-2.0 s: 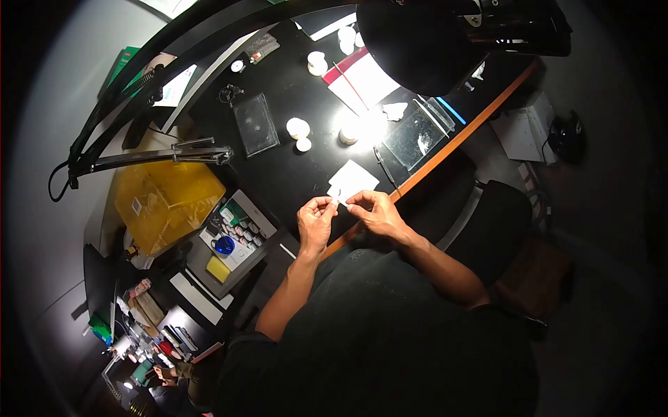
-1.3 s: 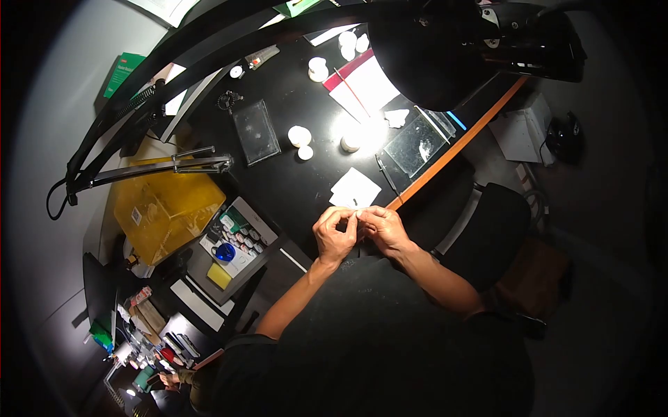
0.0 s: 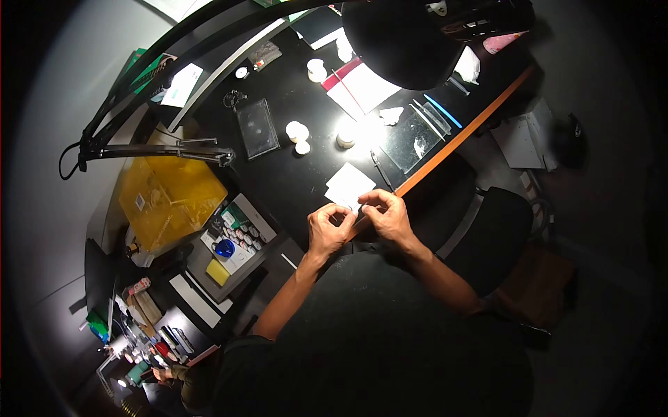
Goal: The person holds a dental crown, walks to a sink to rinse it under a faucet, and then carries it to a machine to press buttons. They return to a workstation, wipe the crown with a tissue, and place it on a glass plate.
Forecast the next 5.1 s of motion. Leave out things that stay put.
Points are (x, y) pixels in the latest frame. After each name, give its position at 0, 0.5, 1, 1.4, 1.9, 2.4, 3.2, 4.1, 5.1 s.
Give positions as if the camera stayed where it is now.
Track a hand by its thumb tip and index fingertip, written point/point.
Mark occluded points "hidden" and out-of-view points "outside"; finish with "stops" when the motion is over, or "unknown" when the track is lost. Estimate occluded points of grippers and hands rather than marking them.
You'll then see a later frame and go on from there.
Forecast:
small beige dental die: hidden hidden hidden hidden (355, 202) (354, 203) (353, 207) (355, 212) (371, 206)
left hand: (353, 213)/(350, 215) (352, 221)/(347, 219) (353, 219)/(348, 219) (349, 221)/(346, 219) (315, 208)/(339, 202) (314, 213)/(336, 207) (343, 213)/(348, 216) (343, 218)/(345, 221) (363, 212)/(366, 207)
right hand: (365, 206)/(362, 199) (357, 211)/(354, 209) (358, 208)/(353, 206) (356, 207)/(352, 205) (364, 199)/(358, 195) (364, 200)/(358, 196) (363, 202)/(360, 201) (365, 206)/(361, 206) (377, 210)/(374, 208)

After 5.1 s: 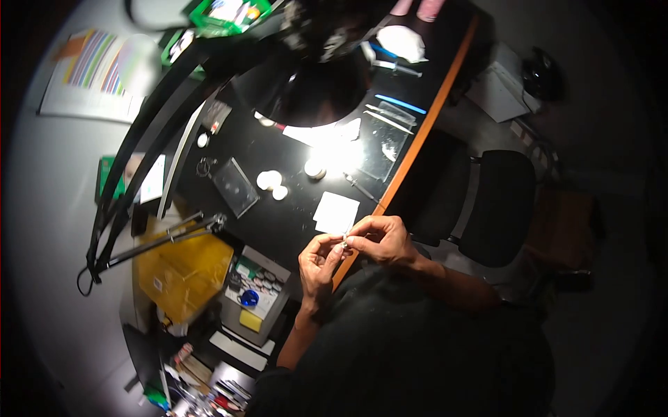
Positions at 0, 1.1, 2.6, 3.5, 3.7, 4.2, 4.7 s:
small white dental crown: (343, 246) (517, 358) outside outside outside outside outside
left hand: (340, 245)/(343, 239) (520, 358)/(517, 356) outside outside outside outside outside
right hand: (351, 241)/(349, 239) (514, 386)/(506, 382) outside outside outside outside outside

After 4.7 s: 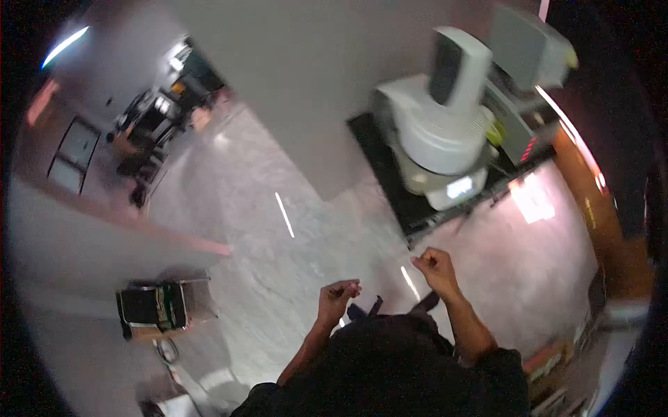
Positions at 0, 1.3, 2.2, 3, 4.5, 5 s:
small white dental crown: (358, 284) (163, 196) (126, 207) (104, 206) hidden hidden
left hand: (354, 285)/(357, 282) (161, 198)/(164, 197) (126, 208)/(127, 208) (103, 206)/(105, 206) (96, 227)/(97, 228) (99, 230)/(101, 231)
right hand: (415, 259)/(428, 268) (154, 179)/(153, 181) (115, 178)/(114, 179) (91, 201)/(92, 202) (86, 222)/(80, 226) (93, 214)/(95, 215)

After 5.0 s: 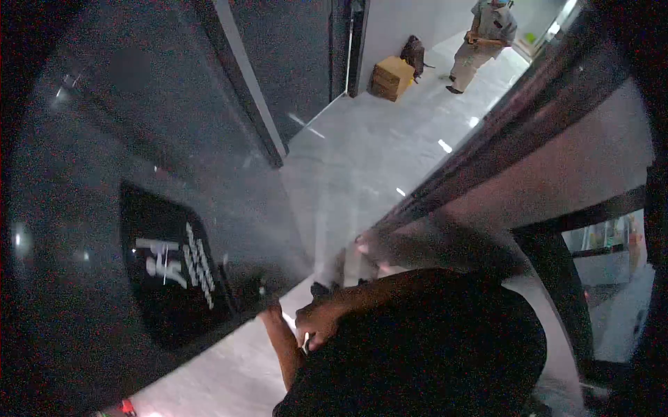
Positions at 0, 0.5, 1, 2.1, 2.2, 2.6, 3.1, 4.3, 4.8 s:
small white dental crown: hidden hidden hidden hidden hidden hidden (427, 56) (481, 33) (503, 37)
dark gray door: (157, 198) (157, 198) (157, 198) (157, 198) (224, 260) (248, 295) (340, 226) hidden hidden
left hand: (251, 280)/(258, 277) (234, 266)/(240, 268) (232, 249)/(235, 257) (393, 59)/(393, 62) (406, 62)/(406, 65) (416, 60)/(416, 65) (427, 53)/(426, 57) (481, 32)/(481, 34) (502, 36)/(501, 37)
right hand: (313, 345)/(300, 343) (372, 114)/(351, 117) (305, 74)/(304, 84) (401, 182)/(394, 193) (371, 191)/(354, 203) (339, 312)/(336, 326) (428, 185)/(428, 192) (502, 53)/(501, 55) (527, 62)/(526, 62)

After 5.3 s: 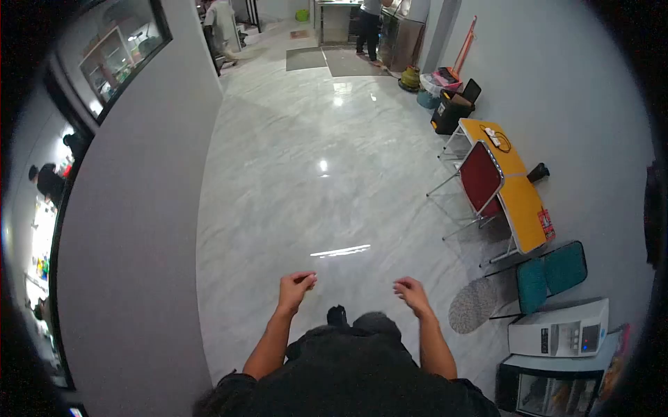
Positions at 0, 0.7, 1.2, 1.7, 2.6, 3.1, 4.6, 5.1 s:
small white dental crown: (315, 275) (307, 113) (292, 60) (283, 38) (299, 10) (305, 5) outside outside
left hand: (314, 277)/(315, 275) (306, 112)/(307, 115) (290, 59)/(290, 61) (283, 37)/(283, 39) (299, 10)/(299, 11) (305, 5)/(306, 6) outside outside
right hand: (397, 285)/(396, 283) (350, 88)/(350, 91) outside outside (312, 5)/(314, 6) outside outside outside

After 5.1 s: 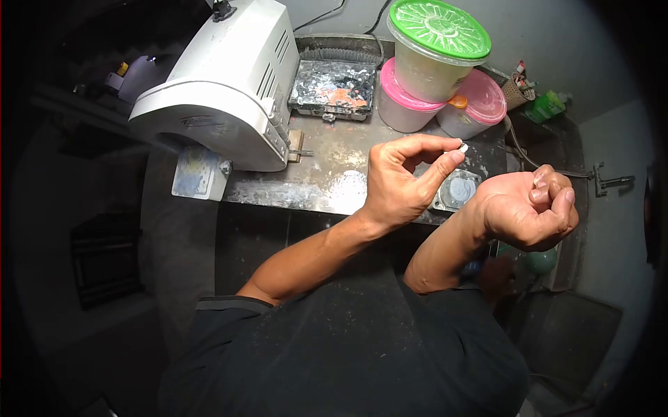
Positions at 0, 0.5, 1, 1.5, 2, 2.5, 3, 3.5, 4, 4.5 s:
small white dental crown: (463, 148) (411, 135) (266, 195) (250, 205) (300, 235) (368, 198) (519, 174) hidden hidden hidden
small beige dental die: (541, 185) (520, 186) (307, 177) hidden hidden hidden hidden hidden hidden hidden
left hand: (457, 157)/(458, 143) (401, 150)/(402, 131) (261, 207)/(259, 195) (245, 216)/(248, 205) (295, 238)/(299, 231) (367, 203)/(368, 194) (518, 175)/(515, 171) (563, 173)/(563, 174) (571, 182)/(572, 187) (563, 180)/(565, 183)
right hand: (573, 195)/(548, 204) (556, 204)/(526, 212) (327, 187)/(322, 194) (226, 201)/(235, 209) (316, 184)/(323, 201) (550, 204)/(544, 207) (604, 190)/(605, 193) (585, 193)/(582, 191) (578, 183)/(576, 182) (568, 184)/(565, 181)

